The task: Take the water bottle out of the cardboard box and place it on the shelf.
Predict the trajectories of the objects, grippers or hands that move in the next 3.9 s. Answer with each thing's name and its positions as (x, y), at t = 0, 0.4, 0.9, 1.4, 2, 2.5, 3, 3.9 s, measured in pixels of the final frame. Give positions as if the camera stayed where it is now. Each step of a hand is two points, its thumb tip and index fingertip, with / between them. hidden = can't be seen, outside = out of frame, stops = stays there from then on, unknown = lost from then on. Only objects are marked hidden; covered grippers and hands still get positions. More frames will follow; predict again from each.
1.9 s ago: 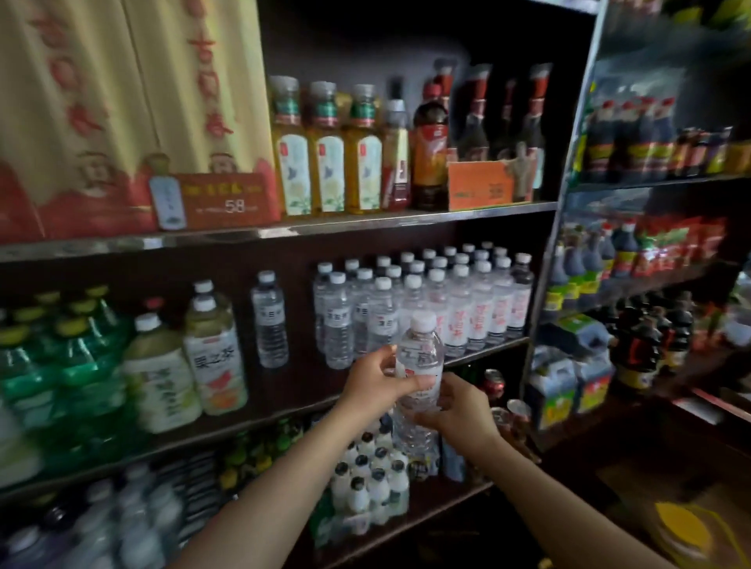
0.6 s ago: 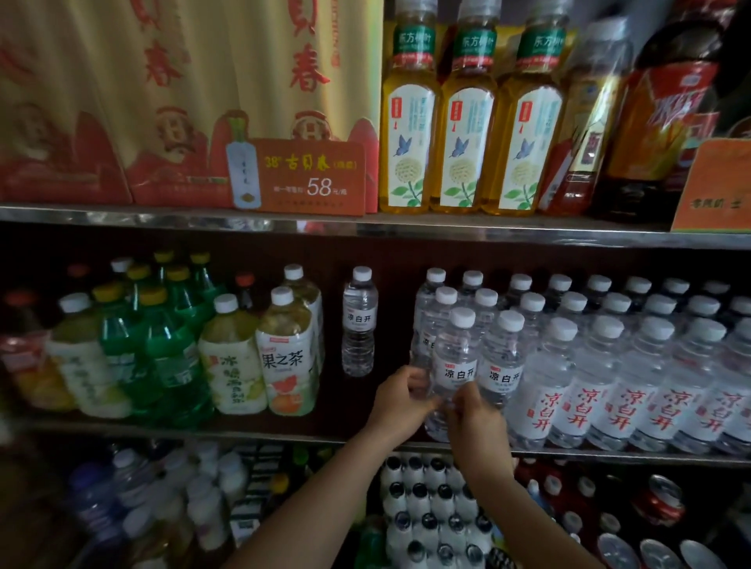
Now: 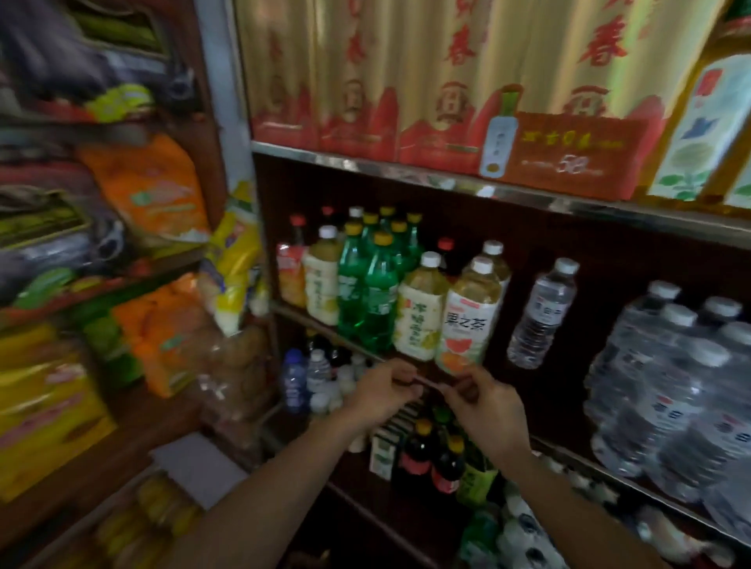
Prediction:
left hand: (419, 390)/(414, 376) (180, 467)/(178, 457) outside outside outside unknown
right hand: (442, 387)/(453, 380) (231, 482)/(239, 454) outside outside outside unknown

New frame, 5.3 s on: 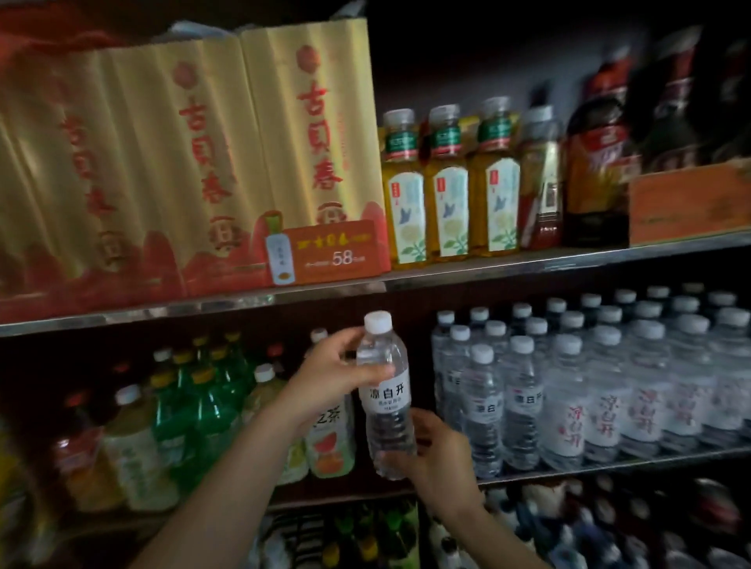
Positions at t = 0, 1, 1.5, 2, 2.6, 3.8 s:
clear water bottle with white cap: (386, 395) (418, 381) (417, 366) (418, 360) (422, 364) hidden
left hand: (394, 369)/(389, 335) (428, 371)/(415, 356) (423, 356)/(407, 333) (422, 351)/(404, 319) (348, 365)/(352, 362) unknown
right hand: (376, 456)/(392, 416) (431, 440)/(442, 427) (431, 399)/(428, 398) (422, 393)/(417, 397) (369, 433)/(386, 436) unknown

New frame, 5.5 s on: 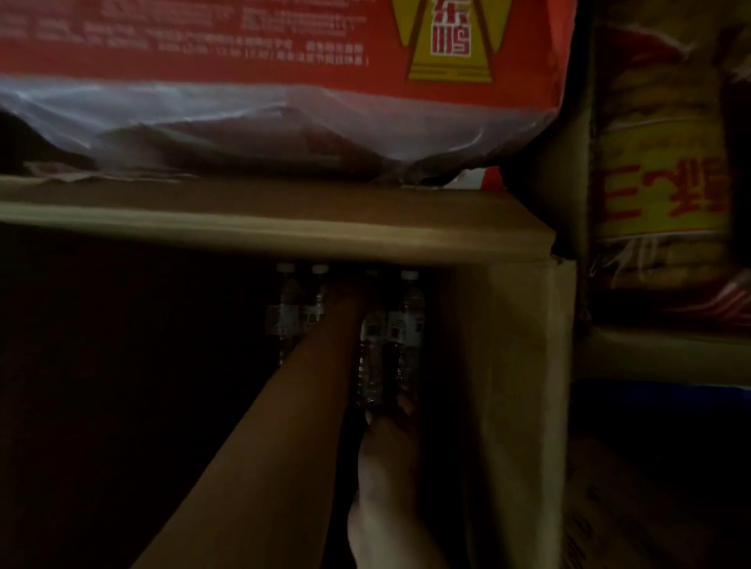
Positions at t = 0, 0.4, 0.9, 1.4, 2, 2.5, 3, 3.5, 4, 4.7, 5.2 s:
clear water bottle with white cap: hidden (347, 357) (292, 395) hidden hidden hidden hidden hidden hidden hidden hidden

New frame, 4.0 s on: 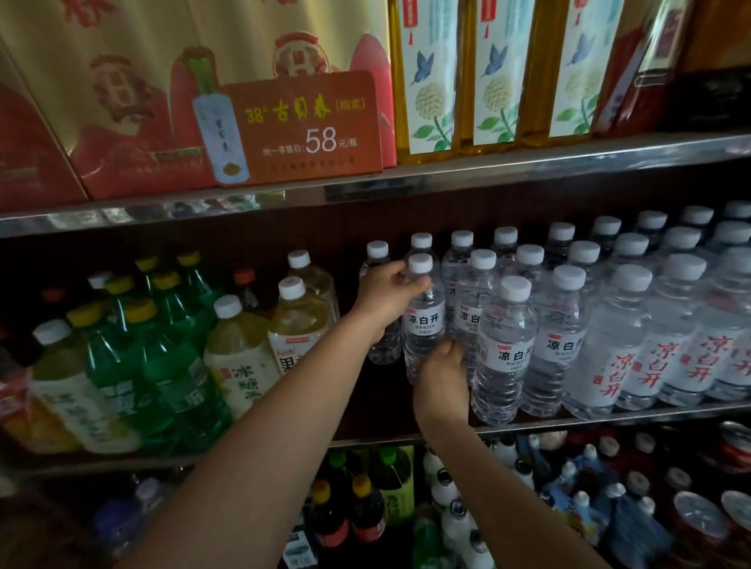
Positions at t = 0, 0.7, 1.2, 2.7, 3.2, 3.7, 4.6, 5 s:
left hand: (429, 278)/(422, 266) (344, 320)/(341, 313) outside outside unknown
right hand: (433, 377)/(452, 337) (372, 360)/(395, 343) outside outside unknown

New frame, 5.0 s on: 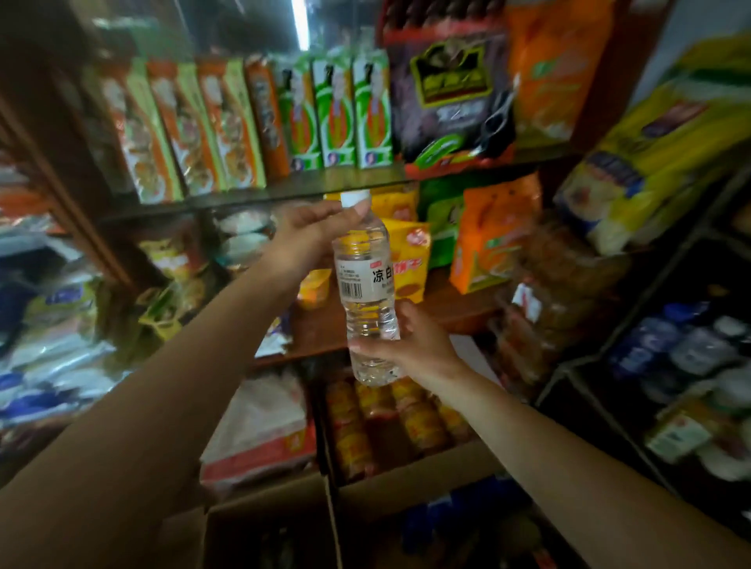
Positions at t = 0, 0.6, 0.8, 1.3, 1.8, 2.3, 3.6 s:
clear water bottle with white cap: (366, 289) outside outside hidden hidden hidden hidden
left hand: (368, 212)/(372, 225) outside unknown
right hand: (351, 352)/(368, 319) outside outside unknown

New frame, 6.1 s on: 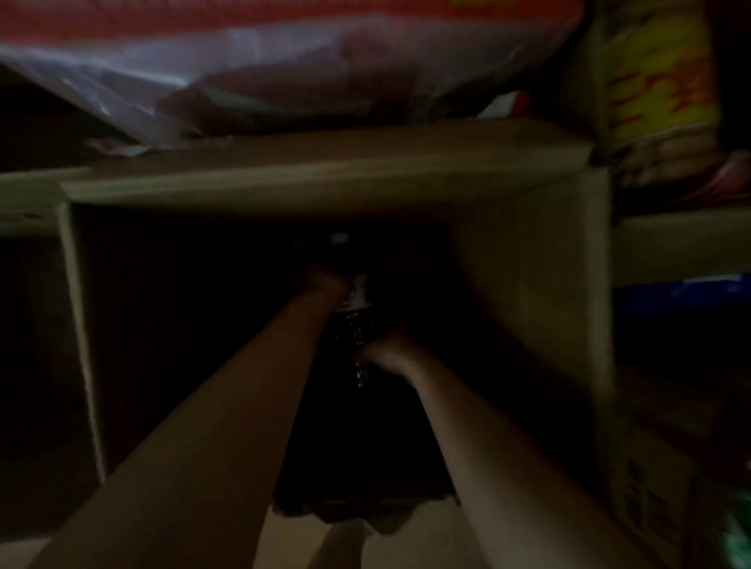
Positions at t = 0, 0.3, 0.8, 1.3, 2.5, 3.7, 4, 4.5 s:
clear water bottle with white cap: (352, 311) (370, 343) hidden hidden hidden hidden hidden hidden
left hand: (354, 254)/(346, 260) (377, 263)/(369, 264) unknown
right hand: (345, 348)/(360, 319) (359, 416)/(370, 369) unknown

